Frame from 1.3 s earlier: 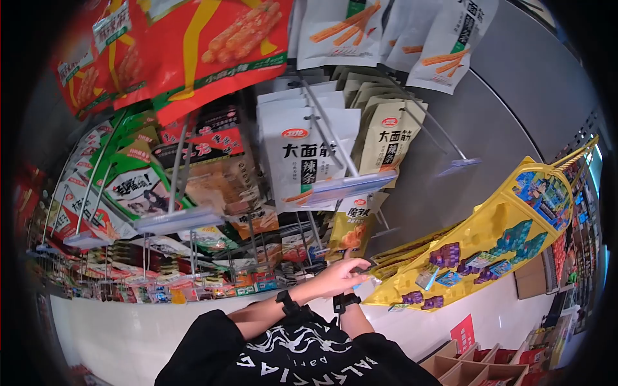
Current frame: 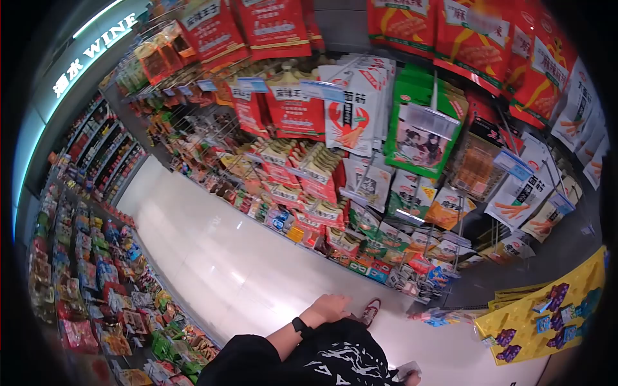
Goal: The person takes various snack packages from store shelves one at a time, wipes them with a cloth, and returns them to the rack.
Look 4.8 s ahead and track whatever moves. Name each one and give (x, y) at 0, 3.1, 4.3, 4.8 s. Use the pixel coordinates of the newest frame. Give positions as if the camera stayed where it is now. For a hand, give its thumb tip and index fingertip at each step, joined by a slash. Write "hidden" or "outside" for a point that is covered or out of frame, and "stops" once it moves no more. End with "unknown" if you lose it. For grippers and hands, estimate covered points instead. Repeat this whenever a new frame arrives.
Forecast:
white cloth: (408, 371) (265, 312) (241, 365) (243, 379)
left hand: (348, 314)/(348, 301) (348, 385)/outside outside outside
right hand: (415, 367)/(405, 367) (259, 308)/(265, 302) (233, 369)/(235, 369) outside

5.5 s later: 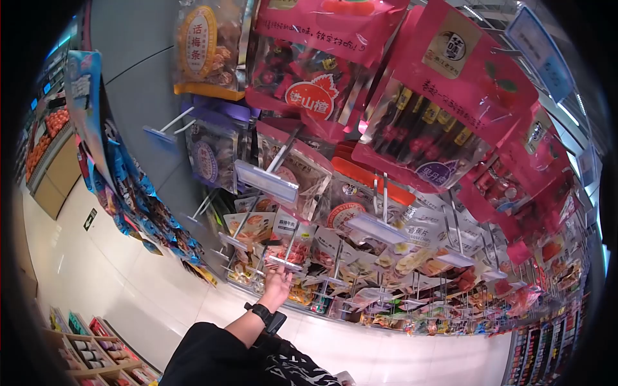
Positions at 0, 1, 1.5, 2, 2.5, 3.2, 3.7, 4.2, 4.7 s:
white cloth: (344, 378) (353, 348) (278, 373) (338, 363) (322, 376) outside outside outside outside
white spicy beef packet: (289, 241) (281, 332) (308, 350) (344, 374) (332, 368) (338, 385) outside (267, 381) outside
left hand: (281, 266)/(279, 265) (249, 342)/(250, 344) (261, 357)/(260, 357) (292, 378)/(289, 374) (274, 376)/(272, 370) (284, 371)/(286, 367) outside outside outside/(289, 384)
right hand: (374, 361)/(373, 358) (349, 356)/(356, 347) (286, 383)/(278, 376) (327, 376)/(339, 365) outside/(315, 384) outside/(337, 377) outside outside outside/(336, 381)

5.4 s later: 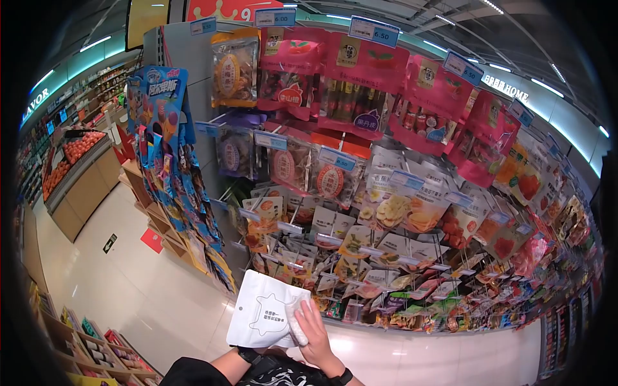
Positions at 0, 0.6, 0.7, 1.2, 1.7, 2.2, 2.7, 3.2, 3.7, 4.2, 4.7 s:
white cloth: (297, 322) (297, 299) (296, 295) (313, 278) (322, 263) (320, 255) (318, 251) (318, 241) (321, 240) (330, 247) (329, 247)
white spicy beef packet: (269, 312) (274, 291) (277, 290) (294, 277) (302, 253) (299, 250) (297, 245) (306, 227) (299, 215) stops
left hand: (277, 317)/(281, 302) (283, 305)/(288, 290) (280, 298)/(290, 285) (295, 292)/(295, 290) (284, 225)/(278, 214) (285, 224)/(285, 221) (284, 222)/(284, 219) (284, 225)/(284, 222) stops
right hand: (292, 331)/(294, 309) (282, 319)/(296, 286) (281, 316)/(295, 280) (308, 280)/(310, 270) (314, 260)/(316, 261) (306, 252)/(308, 255) (305, 247)/(306, 249) (308, 235)/(309, 237) (316, 240)/(324, 233) (331, 243)/(355, 237) (332, 244)/(357, 237)

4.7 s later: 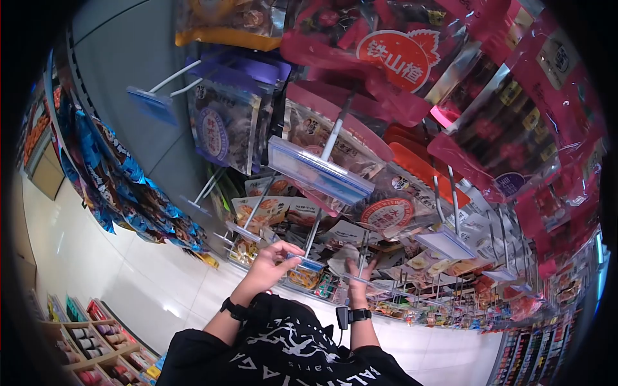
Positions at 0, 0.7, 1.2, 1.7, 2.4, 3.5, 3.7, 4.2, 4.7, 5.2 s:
white cloth: (343, 260) (342, 255) (338, 274) (323, 344) outside outside outside outside outside outside
white spicy yellow croaker packet: (350, 241) (350, 236) (355, 251) (316, 311) outside (349, 384) (343, 385) (354, 379) outside outside
left hand: (299, 262)/(297, 256) (299, 261)/(297, 255) (297, 263)/(296, 247) (295, 317)/(290, 298) outside outside outside outside outside outside
right hand: (348, 259)/(378, 252) (346, 253)/(367, 245) (348, 264)/(351, 267) (326, 334)/(327, 328) outside outside outside outside outside outside

